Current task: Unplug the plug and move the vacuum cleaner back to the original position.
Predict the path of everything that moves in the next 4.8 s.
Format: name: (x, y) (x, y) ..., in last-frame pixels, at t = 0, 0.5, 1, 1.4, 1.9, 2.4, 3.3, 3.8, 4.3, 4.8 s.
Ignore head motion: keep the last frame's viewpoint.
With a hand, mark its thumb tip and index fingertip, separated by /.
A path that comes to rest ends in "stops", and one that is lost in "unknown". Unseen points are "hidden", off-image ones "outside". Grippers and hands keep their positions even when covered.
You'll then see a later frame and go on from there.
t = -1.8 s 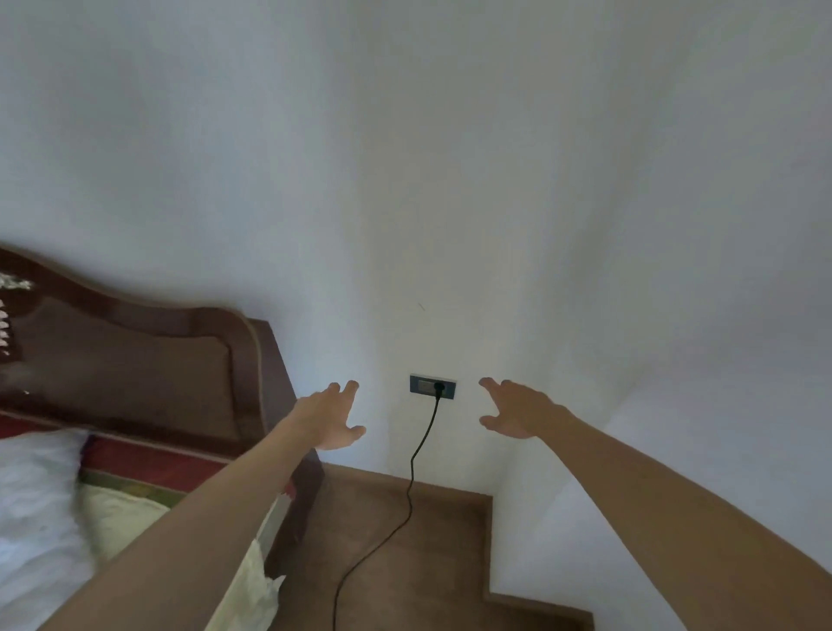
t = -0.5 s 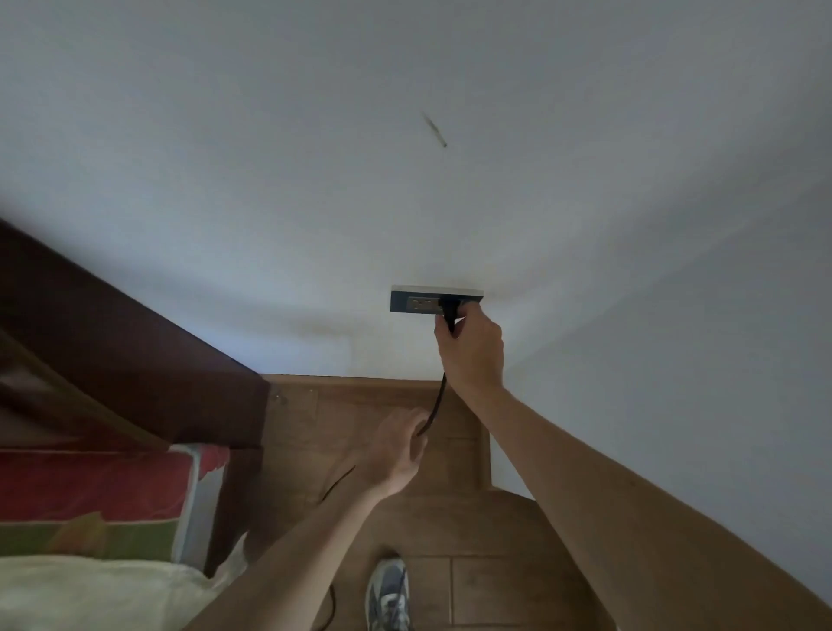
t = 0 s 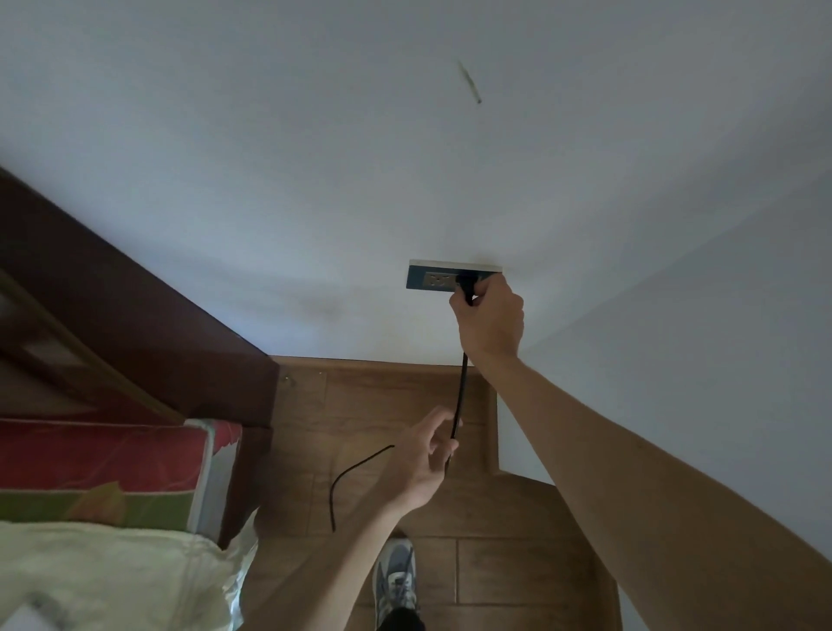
black power plug with cord: (467, 282) (469, 284) (468, 284) (467, 286) (468, 285) (468, 288) (333, 354) outside hidden hidden
left hand: (455, 442)/(462, 426) (467, 453)/(471, 437) (467, 454)/(471, 440) (471, 454)/(474, 441) (460, 452)/(464, 442) (465, 452)/(469, 444) (433, 551)/(434, 545) outside outside unknown
right hand: (460, 289)/(475, 293) (464, 290)/(476, 295) (461, 287)/(473, 292) (462, 291)/(474, 294) (462, 291)/(471, 297) (461, 290)/(471, 295) (330, 355)/(347, 350) outside unknown

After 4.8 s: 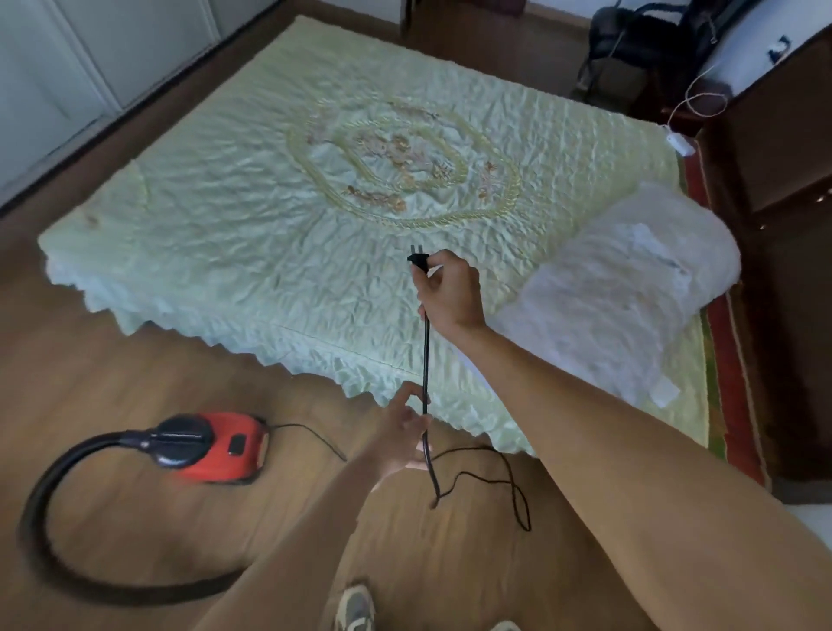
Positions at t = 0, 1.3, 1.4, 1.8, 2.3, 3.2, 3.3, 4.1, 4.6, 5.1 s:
black power plug with cord: (419, 260) (43, 338) (42, 355) (43, 408) (87, 427) (140, 437) stops
left hand: (427, 418)/(430, 409) (188, 411)/(180, 398) (187, 417)/(178, 407) (178, 460)/(163, 449) (197, 455)/(186, 449) (231, 441)/(222, 437) (232, 440)/(225, 437) (231, 440)/(221, 438) (208, 453)/(210, 467) (161, 585)/(135, 628)
right hand: (412, 267)/(419, 275) (39, 344)/(55, 340) (41, 361)/(56, 357) (45, 412)/(58, 408) (90, 429)/(99, 425) (142, 439)/(147, 435) (142, 440)/(148, 436) (155, 442)/(163, 427) (156, 442)/(164, 431) (156, 449)/(164, 434)

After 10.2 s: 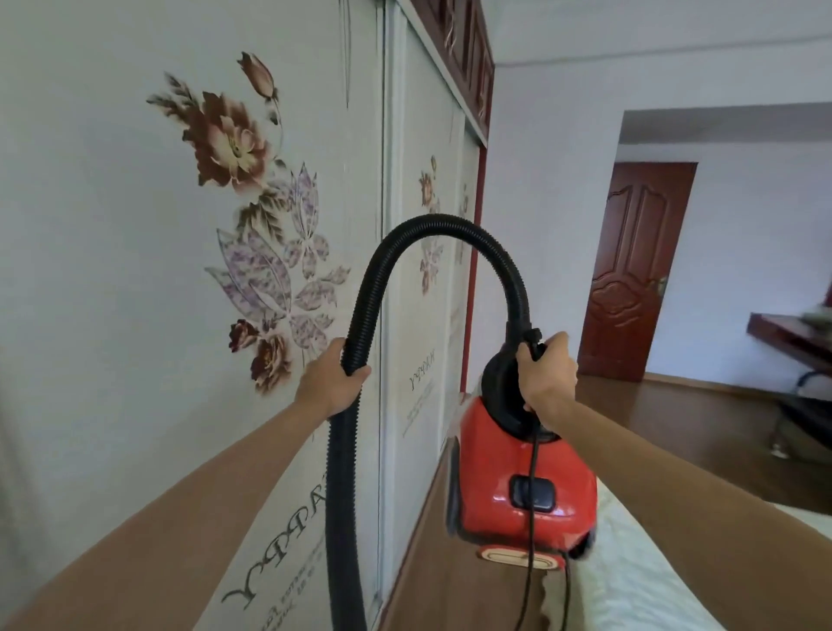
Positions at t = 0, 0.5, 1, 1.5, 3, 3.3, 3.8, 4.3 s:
black power plug with cord: (534, 337) (558, 322) (574, 302) (569, 301) (544, 287) (539, 294) (533, 311) (526, 331)
red vacuum cleaner with black hose: (524, 459) (547, 409) (567, 366) (561, 350) (539, 314) (535, 318) (527, 330) (522, 346)
left hand: (369, 363)/(354, 343) (435, 333)/(425, 319) (479, 306)/(470, 297) (492, 302)/(484, 294) (497, 292)/(493, 288) (497, 297)/(492, 293) (496, 315)/(493, 311) (492, 333)/(489, 330)
right hand: (527, 345)/(540, 352) (551, 325)/(564, 331) (570, 306)/(579, 311) (566, 303)/(572, 307) (541, 290)/(545, 292) (537, 296)/(540, 297) (531, 313)/(535, 315) (525, 333)/(528, 335)

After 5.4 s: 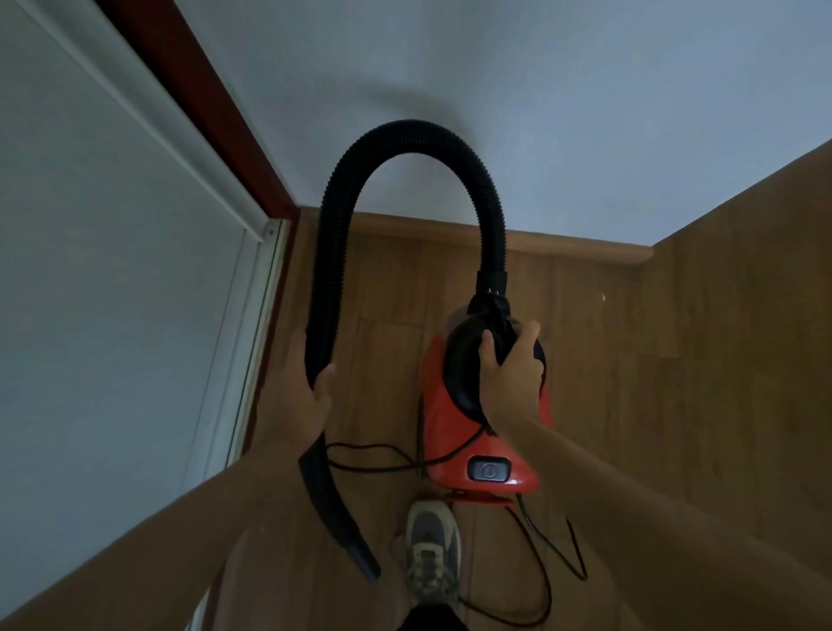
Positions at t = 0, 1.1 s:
black power plug with cord: (498, 308) (476, 295)
red vacuum cleaner with black hose: (481, 403) (457, 365)
left hand: (331, 360)/(303, 319) (342, 319)/(318, 290)
right hand: (489, 331)/(506, 335) (467, 313)/(481, 318)

